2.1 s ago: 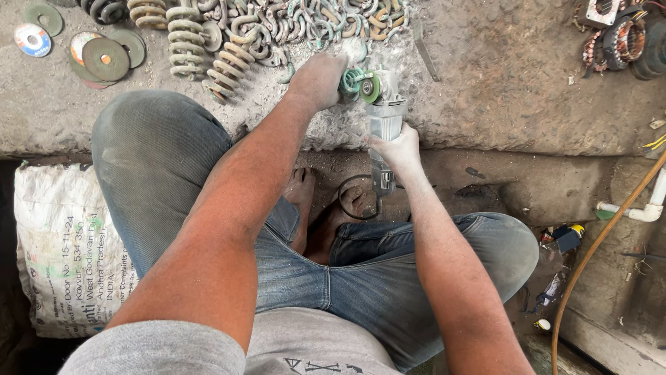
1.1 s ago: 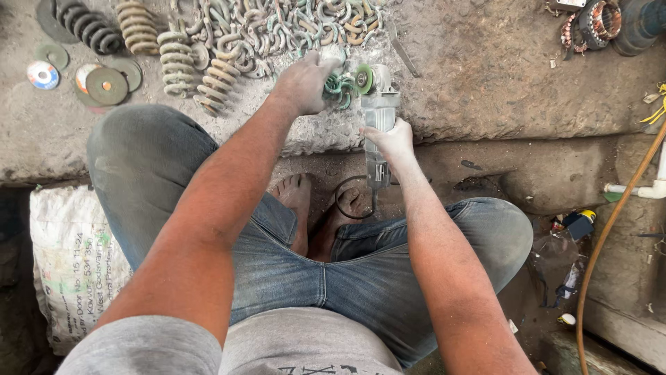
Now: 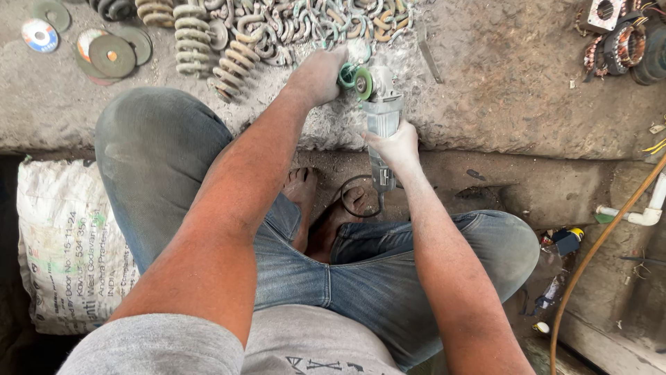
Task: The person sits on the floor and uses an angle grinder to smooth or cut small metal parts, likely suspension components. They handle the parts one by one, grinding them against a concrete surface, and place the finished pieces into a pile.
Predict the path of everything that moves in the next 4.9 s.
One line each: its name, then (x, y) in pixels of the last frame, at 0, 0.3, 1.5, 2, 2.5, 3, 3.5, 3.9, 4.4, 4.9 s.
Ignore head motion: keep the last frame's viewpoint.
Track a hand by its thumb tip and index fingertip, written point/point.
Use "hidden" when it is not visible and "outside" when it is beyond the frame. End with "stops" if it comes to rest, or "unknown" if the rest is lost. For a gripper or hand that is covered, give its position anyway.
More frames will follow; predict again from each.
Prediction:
grey angle grinder with green disc: (383, 123) (382, 122) (391, 119) (384, 121) (381, 124) (380, 122) (400, 114) (391, 118) (383, 127) (381, 128)
left hand: (333, 87)/(339, 72) (334, 86)/(338, 70) (338, 93)/(335, 68) (328, 90)/(332, 74) (334, 89)/(335, 75) (334, 91)/(336, 74) (329, 96)/(345, 67) (340, 104)/(342, 77) (335, 91)/(334, 76) (335, 95)/(336, 78)
right hand: (363, 135)/(378, 122) (361, 127)/(375, 123) (371, 129)/(383, 118) (368, 135)/(381, 121) (365, 137)/(379, 124) (362, 133)/(374, 121) (380, 124)/(392, 115) (373, 131)/(386, 120) (364, 140)/(374, 129) (364, 142)/(376, 130)

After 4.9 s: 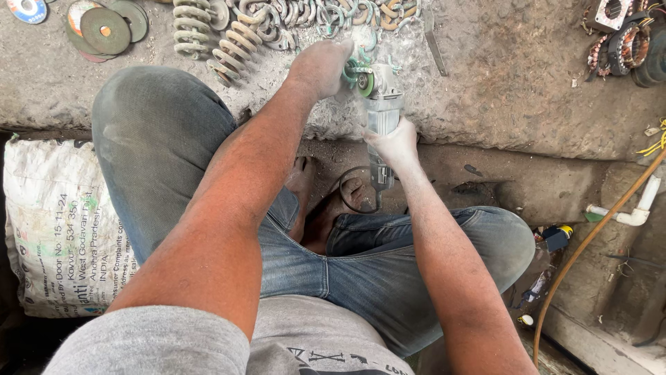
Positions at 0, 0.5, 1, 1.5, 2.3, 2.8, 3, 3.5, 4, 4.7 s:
grey angle grinder with green disc: (383, 120) (380, 117) (392, 113) (383, 111) (383, 112) (385, 114) (397, 111) (385, 114) stops
green corroded metal coil: (351, 72) (348, 68) (349, 69) (345, 59) stops
left hand: (338, 84)/(340, 66) (336, 82)/(336, 62) (334, 77)/(351, 55) (334, 78)/(334, 54) (338, 75)/(340, 58) (332, 78)/(332, 58) (335, 76)/(350, 55) (337, 76)/(337, 56) (330, 74)/(337, 58) (336, 77)/(340, 61)
right hand: (365, 133)/(378, 122) (361, 131)/(375, 118) (373, 123)/(380, 118) (365, 124)/(374, 117) (367, 124)/(374, 116) (366, 125)/(376, 118) (378, 118)/(386, 110) (365, 125)/(378, 118) (364, 128)/(377, 114) (364, 127)/(380, 118)

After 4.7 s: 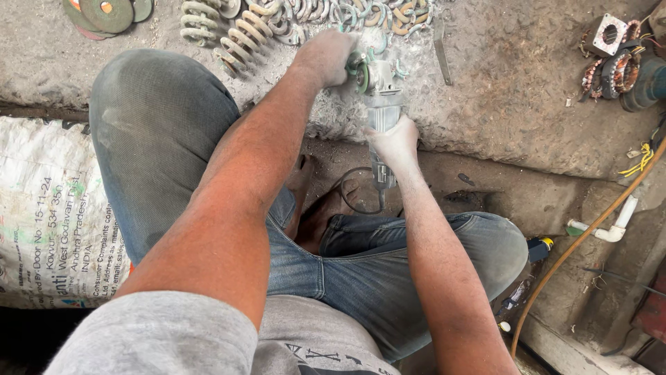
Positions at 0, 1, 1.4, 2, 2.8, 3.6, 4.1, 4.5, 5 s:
left hand: (340, 77)/(345, 61) (333, 75)/(343, 53) (336, 74)/(338, 54) (339, 81)/(342, 59) (334, 74)/(339, 52) (335, 76)/(341, 51) (341, 87)/(344, 55) (325, 73)/(339, 48) (337, 65)/(338, 54)

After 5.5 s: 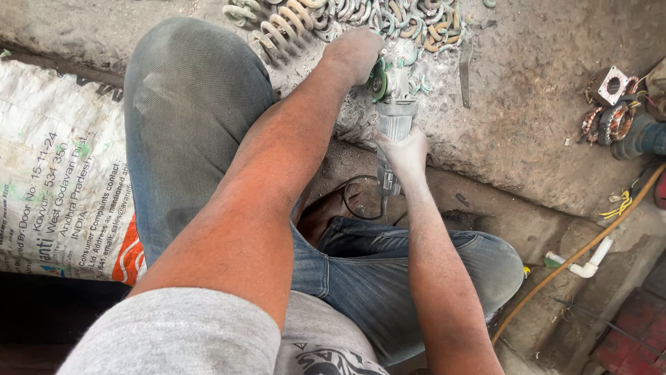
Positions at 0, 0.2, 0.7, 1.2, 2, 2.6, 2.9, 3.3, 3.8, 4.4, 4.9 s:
grey angle grinder with green disc: (395, 123) (397, 123) (395, 122) (410, 123) (432, 120) (460, 129) (458, 126) (434, 123) (399, 128) stops
green corroded metal coil: (376, 71) (378, 71) (375, 70) (373, 65) (362, 89) (354, 107) (358, 91) (363, 70) (373, 71) stops
left hand: (361, 69)/(370, 57) (359, 72)/(370, 56) (359, 71)/(370, 57) (364, 76)/(367, 65) (343, 52)/(341, 43) (350, 120)/(344, 108) (360, 51)/(355, 41) (354, 76)/(356, 60) (358, 73)/(368, 63) stops
right hand: (376, 133)/(392, 128) (377, 133)/(391, 128) (374, 129)/(392, 127) (391, 127)/(400, 125) (413, 120)/(420, 119) (449, 119)/(455, 115) (447, 118)/(450, 115) (416, 123)/(424, 119) (380, 134)/(388, 128) (379, 139)/(387, 136) (376, 139)/(386, 134)

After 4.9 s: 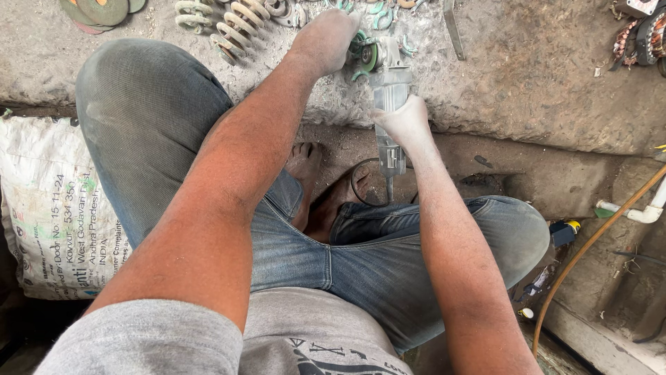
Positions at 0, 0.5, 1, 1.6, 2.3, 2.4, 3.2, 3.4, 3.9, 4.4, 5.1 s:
grey angle grinder with green disc: (390, 97) (391, 98) (382, 107) (454, 87) (417, 93) (417, 92) (412, 95) stops
green corroded metal coil: (357, 46) (357, 46) (345, 42) (401, 9) outside outside outside outside outside outside outside
left hand: (339, 54)/(346, 32) (338, 46)/(347, 30) (341, 51)/(332, 36) (386, 35)/outside (398, 21)/outside (396, 16)/outside (398, 23)/outside (397, 23)/outside (393, 22)/outside (392, 22)/outside (388, 24)/outside
right hand: (370, 114)/(381, 106) (371, 117)/(382, 109) (363, 104)/(378, 100) (426, 97)/(430, 88) (392, 102)/(409, 83) (392, 102)/(409, 83) (387, 106)/(400, 89) (387, 105)/(399, 90) (386, 105)/(396, 91) stops

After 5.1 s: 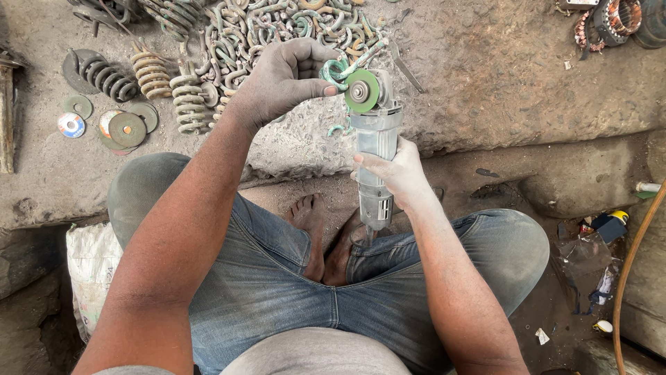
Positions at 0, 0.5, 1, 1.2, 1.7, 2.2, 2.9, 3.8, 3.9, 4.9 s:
grey angle grinder with green disc: (377, 142) (377, 140) (421, 124) (441, 123) (446, 129) (449, 129) (428, 129) (391, 145) (388, 148) (420, 133)
green corroded metal coil: (336, 73) (336, 73) (318, 104) (327, 138) hidden hidden (338, 111) (344, 111) stops
left hand: (335, 93)/(335, 63) (336, 87)/(335, 63) (323, 122)/(320, 108) (322, 151)/(321, 138) (304, 63)/(293, 49) (296, 58)/(288, 56) (333, 123)/(329, 114) (347, 121)/(339, 114) (344, 117)/(338, 115) (376, 189)/(378, 168)
right hand: (358, 157)/(364, 141) (359, 154)/(364, 143) (404, 128)/(408, 121) (425, 121)/(426, 119) (433, 125)/(433, 123) (434, 129)/(436, 125) (412, 128)/(418, 123) (375, 151)/(380, 147) (372, 151)/(376, 147) (404, 129)/(408, 125)

